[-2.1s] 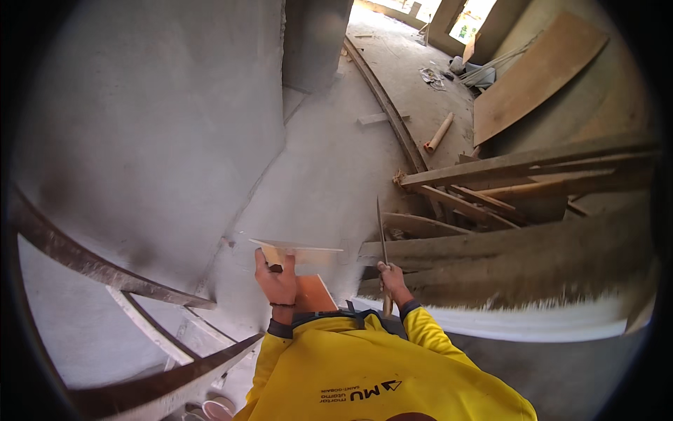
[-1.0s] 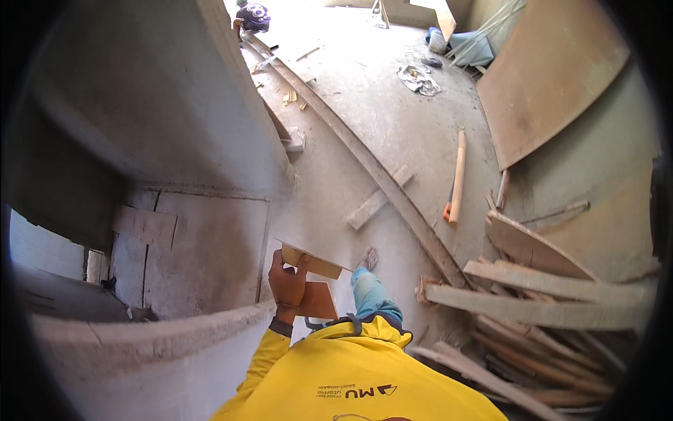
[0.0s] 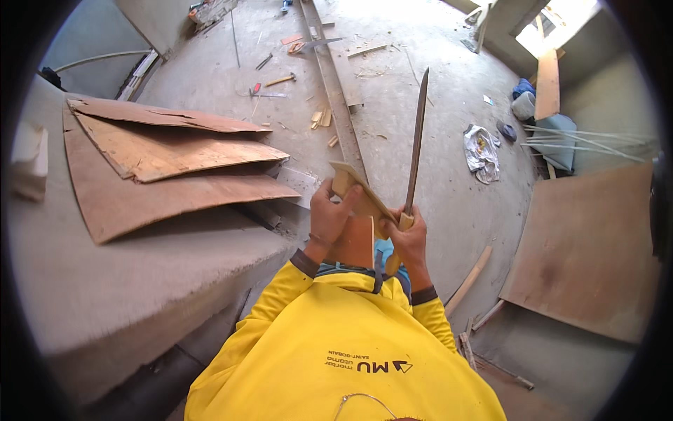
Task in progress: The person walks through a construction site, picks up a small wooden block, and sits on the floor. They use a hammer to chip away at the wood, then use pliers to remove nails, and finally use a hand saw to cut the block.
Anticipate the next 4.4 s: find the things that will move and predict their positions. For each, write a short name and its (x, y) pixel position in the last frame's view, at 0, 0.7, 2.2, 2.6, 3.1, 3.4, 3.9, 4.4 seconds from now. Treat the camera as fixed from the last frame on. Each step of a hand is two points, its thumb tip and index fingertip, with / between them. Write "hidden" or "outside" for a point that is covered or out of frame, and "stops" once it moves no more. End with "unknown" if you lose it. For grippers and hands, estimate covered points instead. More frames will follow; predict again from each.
wooden float with block handle and grey plate: (357, 193) (339, 45) outside outside (289, 30) (289, 43) (303, 35) (292, 38)
reddish plywood float with pale handle: (355, 242) (328, 68) outside outside (282, 24) (284, 37) (286, 68) (309, 62)
machete with wooden handle: (413, 174) (359, 3) (262, 34) (236, 48) (240, 81) (255, 56) stops
left hand: (358, 187)/(349, 187) (315, 42)/(316, 49) outside outside (290, 24)/(296, 28) (296, 38)/(293, 41) (303, 34)/(307, 34) (290, 38)/(297, 37)
right hand: (384, 219)/(396, 214) (358, 45)/(363, 43) (249, 48)/(258, 53) (218, 55)/(218, 63) (229, 79)/(226, 85) (265, 53)/(268, 58) (283, 59)/(283, 64) (302, 53)/(304, 58)

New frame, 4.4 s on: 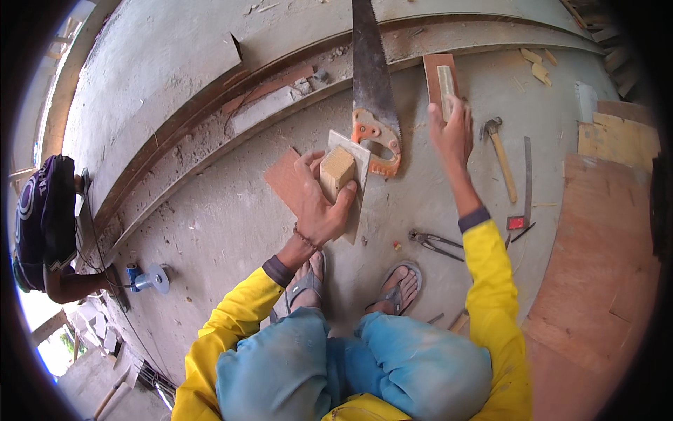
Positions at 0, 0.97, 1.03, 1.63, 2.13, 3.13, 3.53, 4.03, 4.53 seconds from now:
wooden float with block handle and grey plate: (342, 177) (297, 262) (296, 264) (315, 277) (317, 237) (358, 216) (351, 214) (354, 179) (351, 178)
left hand: (353, 183)/(325, 156) (276, 254)/(297, 249) (276, 253)/(299, 249) (297, 265)/(317, 255) (299, 234)/(319, 228) (324, 189)/(341, 191) (331, 201)/(335, 196) (324, 173)/(330, 167) (325, 175)/(337, 163)
right hand: (426, 110)/(438, 101) (286, 280)/(302, 230) (285, 281)/(302, 232) (307, 291)/(313, 249) (345, 217)/(331, 200) (377, 228)/(386, 204) (368, 203)/(369, 194) (502, 175)/(514, 162) (470, 182)/(475, 179)

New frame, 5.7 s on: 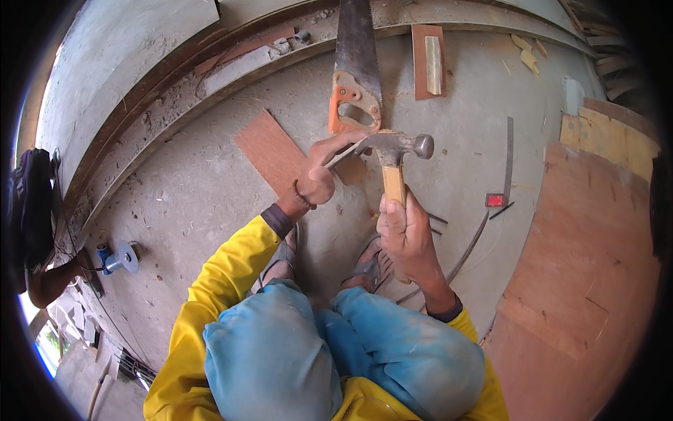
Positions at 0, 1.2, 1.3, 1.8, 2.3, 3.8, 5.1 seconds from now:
wooden float with block handle and grey plate: (347, 158) (351, 163) (360, 166) (372, 191) (364, 199) (241, 117) (236, 63)
claw hammer with wooden handle: (393, 181) (408, 217) (415, 206) (403, 221) (412, 220) (328, 167) (282, 75)
left hand: (315, 174)/(367, 134) (313, 180)/(374, 142) (314, 172)/(376, 141) (347, 203)/(388, 168) (355, 176)/(370, 184) (241, 124)/(219, 112) (243, 78)/(219, 76)
right hand: (384, 201)/(383, 200) (401, 229)/(399, 223) (402, 222)/(397, 220) (391, 233)/(396, 222) (413, 233)/(397, 240) (334, 186)/(339, 163) (288, 96)/(296, 75)

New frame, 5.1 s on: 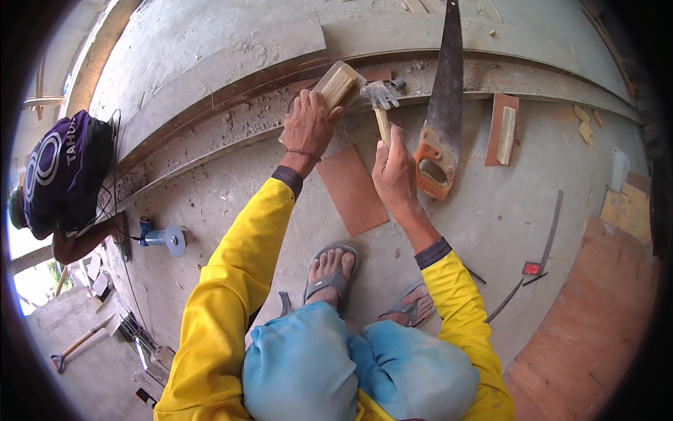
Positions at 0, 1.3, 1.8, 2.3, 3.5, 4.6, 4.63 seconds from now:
wooden float with block handle and grey plate: (332, 93) (330, 89) (317, 97) (324, 137) (312, 230) (291, 256) (293, 259)
claw hammer with wooden handle: (383, 123) (390, 107) (398, 141) (400, 199) hidden (387, 238) (387, 238)
small jagged grey plywood fragment: hidden hidden hidden hidden (348, 174) (293, 129) (294, 135)
left hand: (337, 109)/(314, 101) (334, 108)/(311, 105) (316, 111)/(297, 118) (320, 147)/(308, 154) (298, 220)/(320, 222) (274, 246)/(301, 244) (271, 248)/(302, 248)
right hand: (380, 141)/(390, 122) (375, 122)/(378, 119) (389, 159)/(391, 157) (380, 195)/(385, 179) (351, 182)/(343, 189) (305, 232)/(309, 218) (308, 240)/(312, 225)

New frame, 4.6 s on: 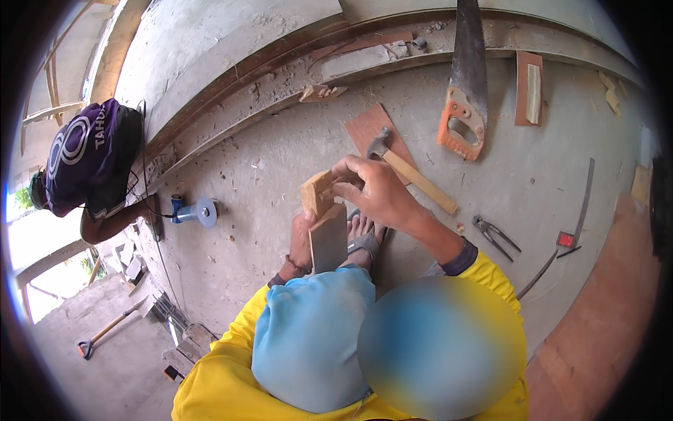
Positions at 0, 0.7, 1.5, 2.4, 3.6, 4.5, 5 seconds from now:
wooden float with block handle and grey plate: (324, 216) (314, 194) (378, 189) (349, 160) (331, 161) (314, 166) (309, 177)
claw hammer with wooden handle: (412, 174) (412, 174) (412, 174) (401, 165) (400, 173) (373, 192) (356, 207)
small jagged grey plywood fragment: (321, 94) (319, 120) stops
left hand: (301, 204)/(333, 205) (285, 180)/(317, 176) (366, 128)/(367, 137) (336, 106)/(335, 111) (320, 110)/(319, 114) (279, 126)/(285, 129) (264, 149)/(272, 150)
right hand: (338, 191)/(342, 178) (402, 150)/(410, 119) (431, 222)/(442, 200) (420, 177)/(418, 158) (415, 186)/(420, 177) (385, 211)/(388, 203) (379, 219)/(381, 208)

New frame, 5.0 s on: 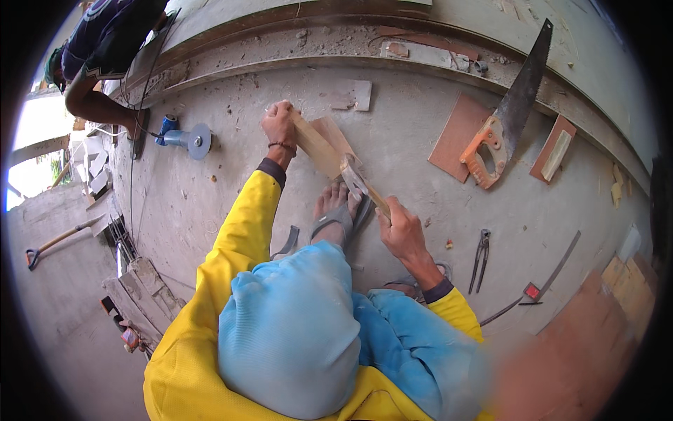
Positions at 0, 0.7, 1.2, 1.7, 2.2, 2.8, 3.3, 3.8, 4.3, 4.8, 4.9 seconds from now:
wooden float with block handle and grey plate: (319, 146) (319, 149) (297, 154) (360, 148) (372, 132) (369, 126) (392, 165) (394, 179) (407, 184) (413, 178) (415, 177)
claw hammer with wooden handle: (370, 193) (369, 190) (416, 180) (452, 231) stops
dark metal pincers: (481, 258) (481, 258) (481, 258) (481, 258) (481, 258) (481, 258) (485, 255) (479, 258) (438, 241) stops
left hand: (285, 102)/(292, 105) (286, 105)/(292, 110) (245, 110)/(264, 109) (336, 73)/(352, 84) (387, 110)/(382, 123) (345, 68)/(369, 93) (397, 122)/(408, 142) (407, 146)/(415, 159) (415, 183)/(422, 170) (419, 179)/(426, 165) (419, 176)/(427, 160)
right hand: (380, 213)/(385, 203) (376, 203)/(382, 194) (415, 203)/(426, 195) (400, 212)/(412, 187) (375, 211)/(386, 210) (392, 194)/(401, 178) (464, 250)/(479, 243) (468, 270)/(475, 266) (444, 261)/(427, 241) (444, 262)/(414, 249) (441, 259)/(411, 255)

